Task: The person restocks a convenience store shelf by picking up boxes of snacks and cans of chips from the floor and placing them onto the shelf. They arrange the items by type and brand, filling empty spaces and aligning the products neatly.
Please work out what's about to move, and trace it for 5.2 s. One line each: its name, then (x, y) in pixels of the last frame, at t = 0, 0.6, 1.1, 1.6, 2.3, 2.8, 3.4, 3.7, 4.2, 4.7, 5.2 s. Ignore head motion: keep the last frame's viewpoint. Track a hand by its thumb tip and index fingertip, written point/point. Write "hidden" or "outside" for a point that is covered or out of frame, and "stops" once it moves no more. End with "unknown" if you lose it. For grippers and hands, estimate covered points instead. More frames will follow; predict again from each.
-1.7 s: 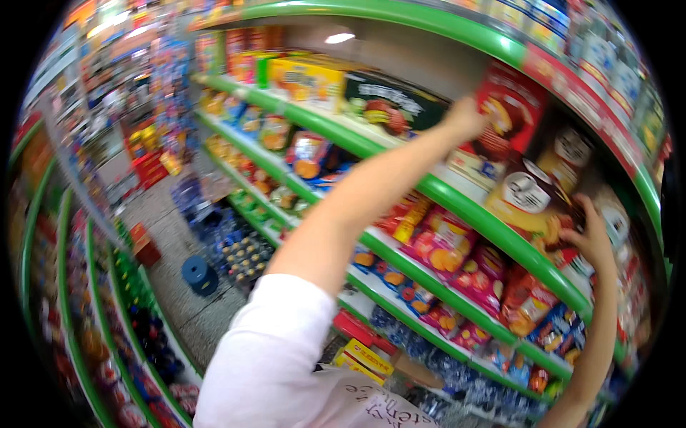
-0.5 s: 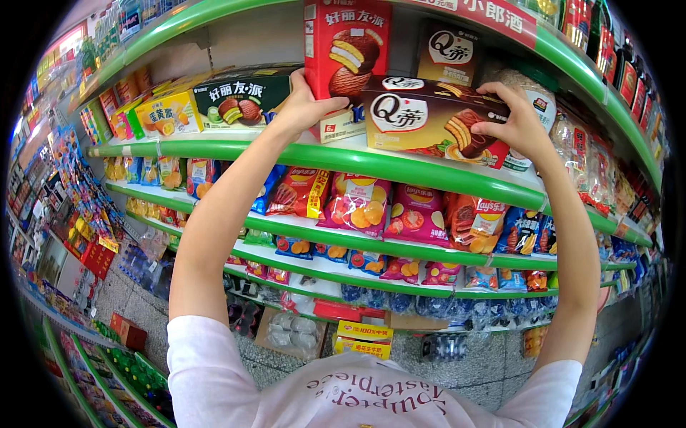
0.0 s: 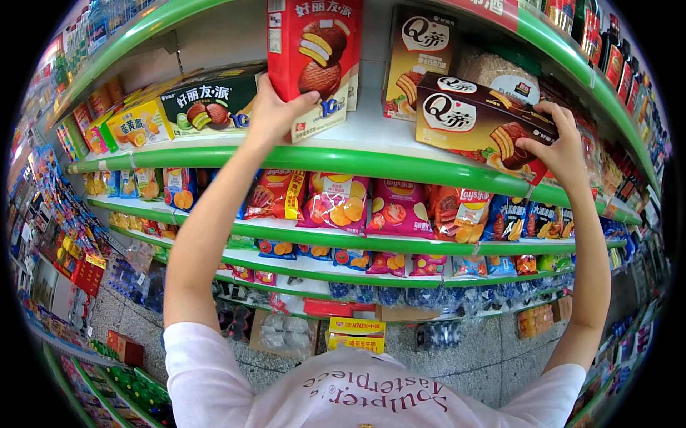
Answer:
red Orion choco pie box: (314, 64) (315, 70) (328, 57) (333, 72) (344, 69) (345, 67) (337, 76) (335, 79) (315, 189) (346, 321) (362, 302)
brown and gold Q cake box: (482, 128) (441, 118) (465, 123) stops
left hand: (314, 93)/(281, 76) (327, 96)/(288, 81) (341, 135)/(306, 94) (313, 152)/(307, 142) (312, 149)/(306, 139) (313, 94)/(294, 85) (306, 69)/(295, 71) (308, 65)/(287, 68) (288, 239)/(263, 182) (304, 345)/(299, 309) (315, 330)/(304, 308)
right hand: (522, 140)/(536, 106) (460, 115)/(469, 84) (298, 66)/(368, 22) (306, 86)/(363, 37) (347, 89)/(376, 50) (375, 77)/(372, 60) (366, 64)/(359, 67) (368, 61)/(351, 64) (348, 211)/(346, 172) (380, 327)/(383, 273) (409, 324)/(428, 304)

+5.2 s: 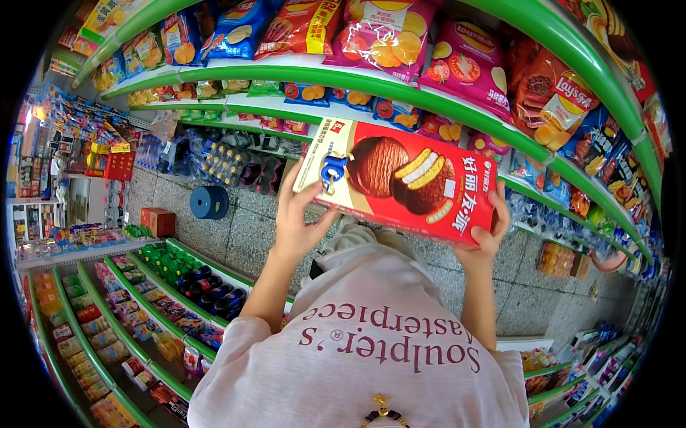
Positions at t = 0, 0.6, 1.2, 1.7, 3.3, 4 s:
red Orion choco pie box: (399, 182) (401, 211) (370, 189) (190, 118) hidden outside
left hand: (332, 206)/(318, 178) (343, 197)/(332, 159) (301, 176)/(281, 130) (156, 164)/(121, 97) unknown
right hand: (451, 228)/(482, 213) (459, 194)/(468, 163) (443, 178)/(452, 151) (231, 162)/(229, 63) unknown

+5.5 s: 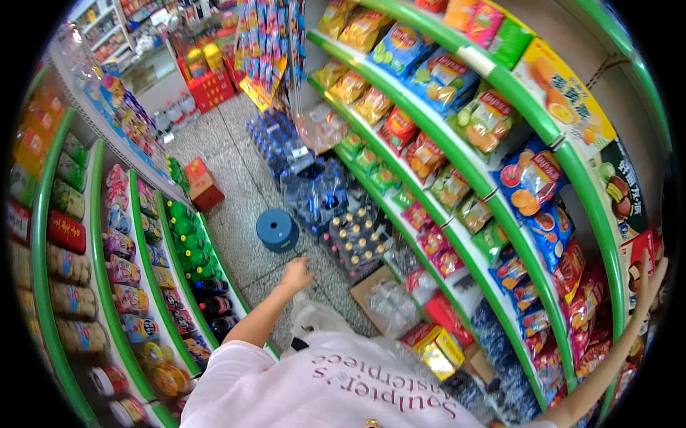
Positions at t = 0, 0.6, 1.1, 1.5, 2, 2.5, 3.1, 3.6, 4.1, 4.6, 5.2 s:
left hand: (314, 277)/(311, 263) (254, 317)/(252, 318) (258, 251)/(256, 251) (278, 201)/(273, 197) (327, 24)/(318, 10) outside outside outside outside outside outside

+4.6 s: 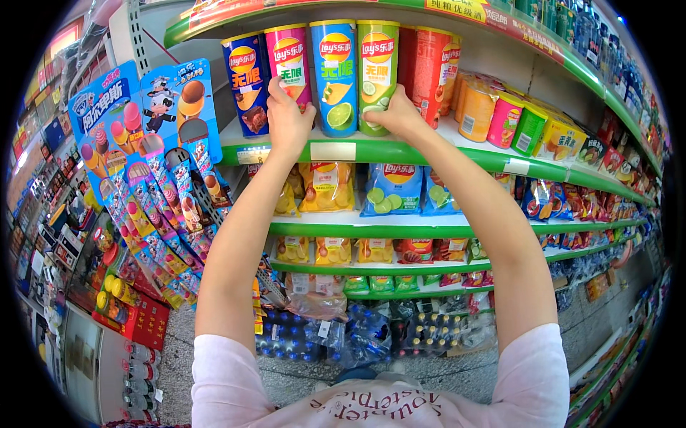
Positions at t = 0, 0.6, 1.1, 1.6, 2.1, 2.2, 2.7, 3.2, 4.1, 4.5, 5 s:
tall light blue Lay's can: (336, 78) (331, 75) (317, 76) (312, 73) (318, 70) (333, 81) (319, 83) stops
tall light green Lay's can: (377, 77) (373, 76) (359, 75) (360, 76) (365, 80) stops
left hand: (310, 104)/(279, 78) (351, 115)/(314, 107) (338, 113)/(304, 109) (333, 112)/(297, 105) (344, 113)/(312, 93) (379, 136)/(355, 114) (431, 348)/(426, 342) (410, 365)/(399, 363) (517, 87)/(507, 82) (507, 91)/(496, 82) (501, 88)/(488, 79)
right hand: (362, 115)/(387, 88) (360, 116)/(383, 90) (345, 115)/(372, 87) (365, 133)/(399, 103) (427, 362)/(439, 348) (435, 373)/(443, 359) (515, 392)/(521, 381) (512, 388)/(515, 377) (566, 153)/(564, 123) (552, 141)/(540, 107) (556, 142)/(543, 108)

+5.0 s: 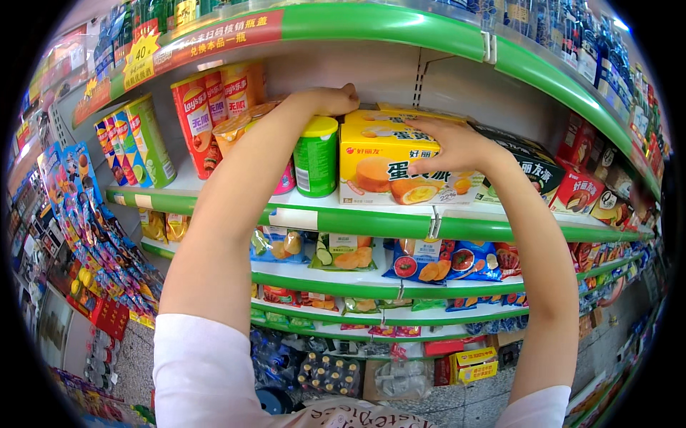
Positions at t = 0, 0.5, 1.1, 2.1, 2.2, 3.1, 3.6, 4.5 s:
tall red Lay's can: (198, 125) (198, 125) (198, 125) (198, 125) (198, 125) (196, 124) (193, 123) (182, 128)
tall red Lay's can: (218, 102) (218, 102) (218, 102) (218, 102) (218, 102) (218, 102) (236, 108) (234, 118)
left hand: (357, 104)/(352, 95) (340, 110)/(342, 102) (360, 111)/(352, 90) (179, 276)/(186, 264) (198, 335)/(193, 320) (208, 149)/(179, 128) (206, 144)/(182, 128) (202, 147)/(167, 117)
right hand: (412, 173)/(411, 120) (409, 173)/(411, 120) (416, 173)/(414, 121) (414, 160)/(410, 115) (413, 157)/(409, 113) (275, 114)/(280, 90) (229, 80)/(236, 56) (216, 81)/(207, 71)

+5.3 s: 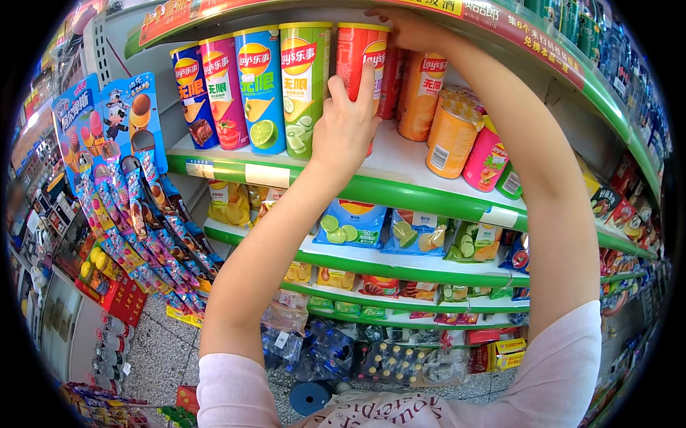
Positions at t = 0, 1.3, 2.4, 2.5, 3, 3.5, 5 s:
tall orange Lay's can: (422, 96) (393, 90) (396, 88) (396, 89) (406, 92) stops
short orange chip can: (452, 141) (452, 141) (452, 141) (452, 141) (452, 141) (427, 115) (419, 136)
short pink Lay's can: (487, 157) (487, 157) (487, 157) (487, 157) (487, 157) (482, 156) (469, 150)
left hand: (375, 122)/(365, 67) (409, 143)/(369, 110) (407, 143)/(374, 112) (407, 145)/(374, 114) (448, 145)/(441, 124) (491, 162)/(497, 113) (479, 159)/(476, 113)
right hand: (381, 45)/(364, 16) (414, 32)/(409, 33) (402, 47)/(410, 28) (400, 47)/(408, 28) (453, 71)/(455, 65) (480, 90)/(481, 98) (447, 88)/(442, 91)

